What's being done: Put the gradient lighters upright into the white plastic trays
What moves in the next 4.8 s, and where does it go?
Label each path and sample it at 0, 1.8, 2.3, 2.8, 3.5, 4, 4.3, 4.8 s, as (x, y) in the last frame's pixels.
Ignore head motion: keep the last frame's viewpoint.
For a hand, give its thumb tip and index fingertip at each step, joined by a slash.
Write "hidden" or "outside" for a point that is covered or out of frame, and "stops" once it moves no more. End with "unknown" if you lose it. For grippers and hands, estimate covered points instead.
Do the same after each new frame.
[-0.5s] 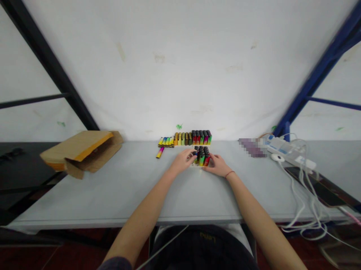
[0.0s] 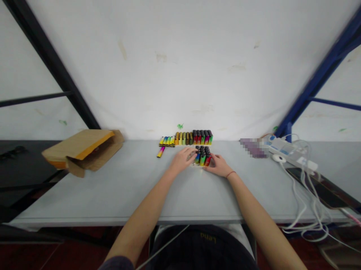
purple gradient lighter: (161, 151) (177, 151) (174, 150) (176, 149) (181, 146) (195, 153) stops
left hand: (195, 154)/(197, 151) (173, 147)/(177, 153) (170, 143)/(176, 152) unknown

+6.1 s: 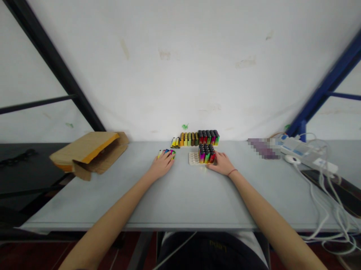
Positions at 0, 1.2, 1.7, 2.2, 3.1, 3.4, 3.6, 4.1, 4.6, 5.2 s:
white plastic lighter tray: (201, 159) (201, 159) (208, 160) stops
yellow gradient lighter: (159, 155) (164, 153) (196, 143) (194, 155) (193, 150) (193, 148) (192, 147) (202, 149) (207, 153) (207, 153)
left hand: (172, 161)/(175, 155) (165, 151)/(164, 154) (199, 142)/(194, 147) (190, 148)/(193, 157) unknown

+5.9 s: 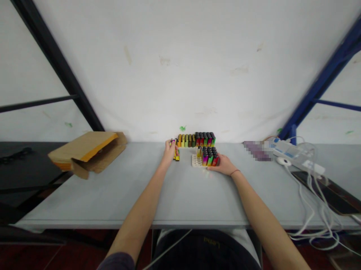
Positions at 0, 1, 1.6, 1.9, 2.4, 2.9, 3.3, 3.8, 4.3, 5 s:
pink gradient lighter: (173, 143) (187, 155) (187, 154) (187, 154) (188, 152) (189, 154) (189, 152) (195, 151) (200, 155) (201, 156)
left hand: (174, 141)/(174, 143) (184, 150)/(187, 158) (187, 145)/(189, 151) (188, 147)/(189, 152) (191, 152)/(192, 154) (192, 153)/(190, 157) (194, 152)/(191, 152) (196, 152)/(197, 149) (200, 156)/(200, 151) (172, 152)/(168, 155)

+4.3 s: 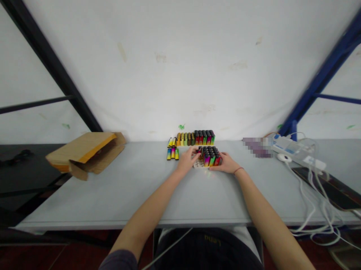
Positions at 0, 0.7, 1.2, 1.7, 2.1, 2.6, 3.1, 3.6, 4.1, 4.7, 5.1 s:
blue gradient lighter: (169, 153) (169, 152) (168, 141) (175, 143) (178, 148) (177, 149) (180, 150) (182, 148) (189, 147) (200, 155) (201, 157)
left hand: (199, 154)/(199, 149) (171, 151)/(167, 154) (171, 142)/(171, 144) (180, 142)/(179, 144) (184, 145)/(181, 153) (179, 147)/(179, 151) (181, 148)/(180, 151) (186, 149)/(182, 146) (192, 148)/(191, 148) (201, 157)/(201, 151) (188, 149)/(189, 146)

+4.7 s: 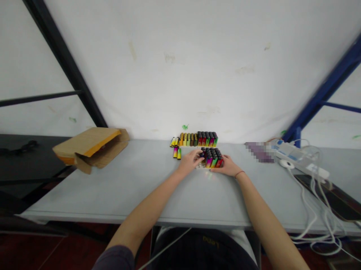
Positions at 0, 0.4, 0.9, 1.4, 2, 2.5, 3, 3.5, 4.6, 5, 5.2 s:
purple gradient lighter: (175, 152) (175, 152) (173, 152) (178, 142) (186, 149) stops
left hand: (203, 158)/(203, 152) (190, 149)/(191, 146) (174, 154)/(172, 154) (181, 140)/(183, 143) (190, 148)/(189, 147) (192, 148)/(186, 155) (187, 150)/(185, 152) (191, 148)/(186, 152) (188, 149)/(185, 152) (184, 148)/(183, 152) (189, 147)/(186, 151)

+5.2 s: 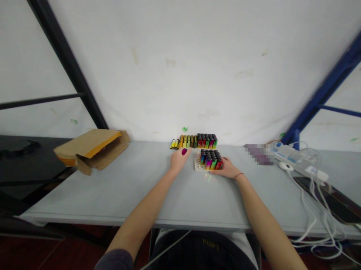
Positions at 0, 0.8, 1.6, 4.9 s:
purple gradient lighter: (184, 151) (200, 159) (202, 162) (203, 162)
left hand: (189, 149)/(186, 153) (203, 159)/(204, 156) (206, 162)/(204, 159) (178, 143)/(183, 152)

